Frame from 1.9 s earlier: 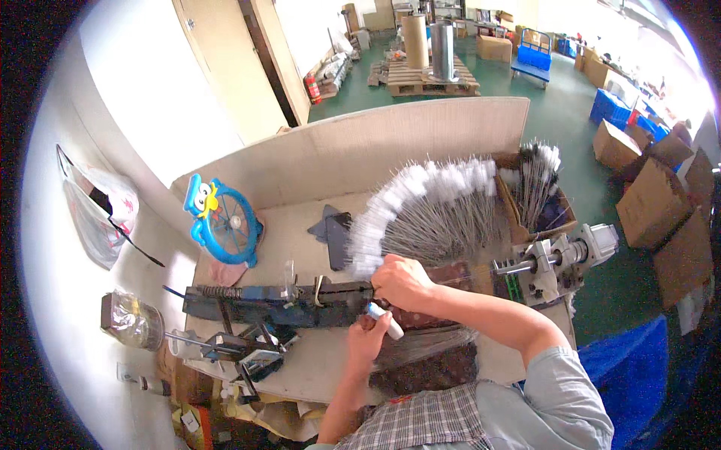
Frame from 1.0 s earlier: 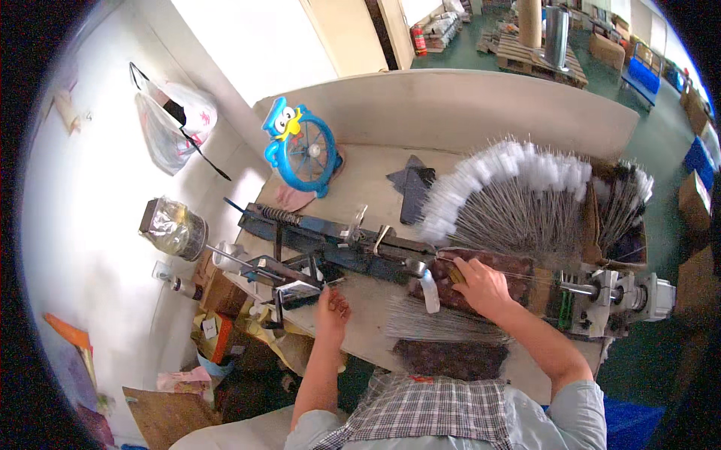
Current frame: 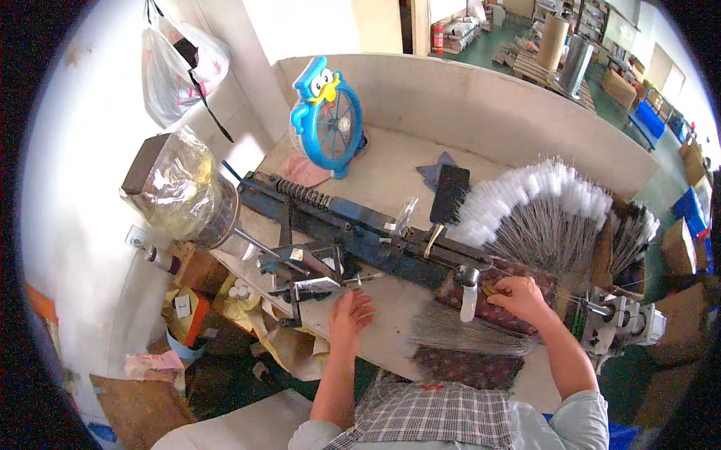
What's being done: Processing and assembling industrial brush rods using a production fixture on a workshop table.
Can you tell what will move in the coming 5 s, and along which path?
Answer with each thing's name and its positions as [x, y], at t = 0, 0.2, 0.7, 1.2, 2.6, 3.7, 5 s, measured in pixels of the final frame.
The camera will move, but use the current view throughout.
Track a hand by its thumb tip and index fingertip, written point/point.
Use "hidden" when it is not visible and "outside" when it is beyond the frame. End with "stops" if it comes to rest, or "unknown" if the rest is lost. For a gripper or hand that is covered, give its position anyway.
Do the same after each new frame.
small yellow bristle clip: [491, 291] [490, 292] [495, 300] [527, 283] [484, 275] stops
tuft of white bristles: hidden [367, 279] [448, 283] [536, 281] [513, 274] [521, 274] [520, 273]
left hand: [347, 293]/[354, 294] [357, 281]/[367, 287] [357, 284]/[360, 289] [510, 286]/[512, 290] [478, 274]/[487, 286] [491, 276]/[491, 273] [487, 279]/[487, 275]
right hand: [490, 300]/[498, 291] [490, 302]/[499, 293] [498, 310]/[500, 298] [548, 290]/[548, 277] [501, 271]/[497, 267] [515, 289]/[517, 274] [507, 288]/[515, 268]

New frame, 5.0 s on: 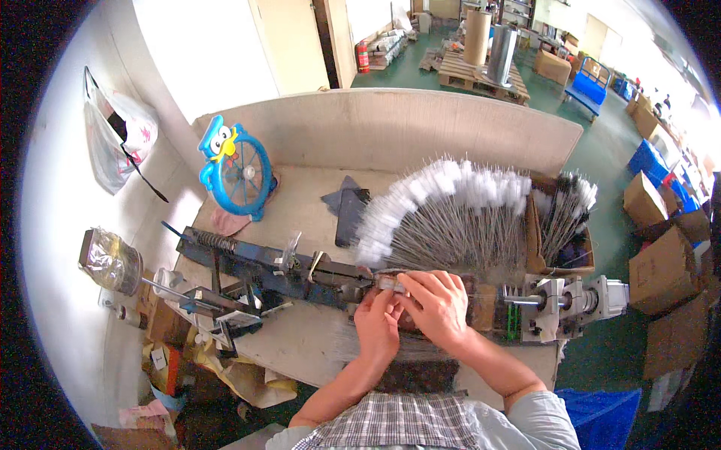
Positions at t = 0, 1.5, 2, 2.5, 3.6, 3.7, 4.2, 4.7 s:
white clamp lever handle: [386, 314] [386, 314] [386, 314] [386, 314] [386, 314] [386, 314] [338, 307] [335, 307]
small yellow bristle clip: [391, 286] hidden [390, 280] [393, 296] [391, 306] stops
tuft of white bristles: [390, 285] [388, 284] [391, 286] [406, 285] [406, 285] [406, 285] [406, 285] [442, 204]
metal wire brush rod: hidden hidden [440, 296] [467, 292] [456, 286] [456, 286] [456, 286] [472, 224]
left hand: [386, 292]/[387, 289] [386, 291]/[387, 285] [357, 289]/[383, 283] [360, 302]/[380, 293] [304, 336]/[313, 334] [356, 327]/[360, 324] [325, 306]/[358, 322] [486, 306]/[486, 297]
right hand: [404, 298]/[407, 278] [402, 298]/[397, 283] [425, 300]/[422, 290] [434, 304]/[429, 291] [468, 346]/[464, 341] [471, 347]/[467, 341] [487, 347]/[478, 337] [507, 275]/[504, 266]

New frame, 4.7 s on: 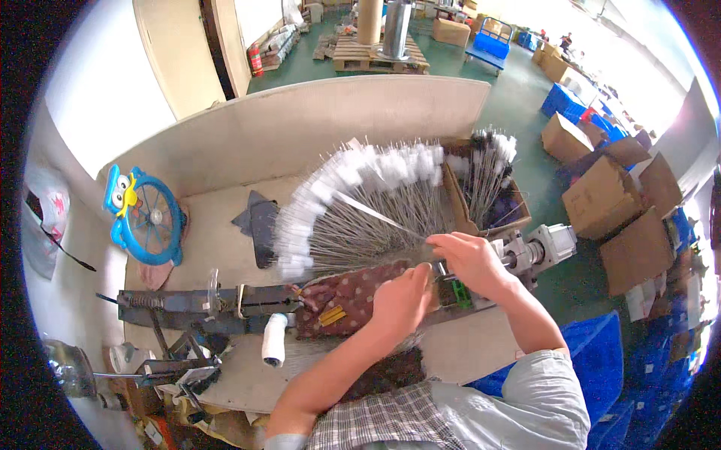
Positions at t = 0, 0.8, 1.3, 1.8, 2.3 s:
white clamp lever handle: [274, 340] [274, 340] [315, 336] [325, 330] [317, 331]
left hand: [428, 286]/[425, 278] [343, 343]/[336, 330] [296, 321]/[311, 319] [318, 319]/[318, 314] [268, 337]/[270, 337]
right hand: [440, 252]/[434, 243] [326, 311]/[332, 305] [315, 301]/[318, 297] [338, 316]/[341, 308] [352, 314]/[341, 309]

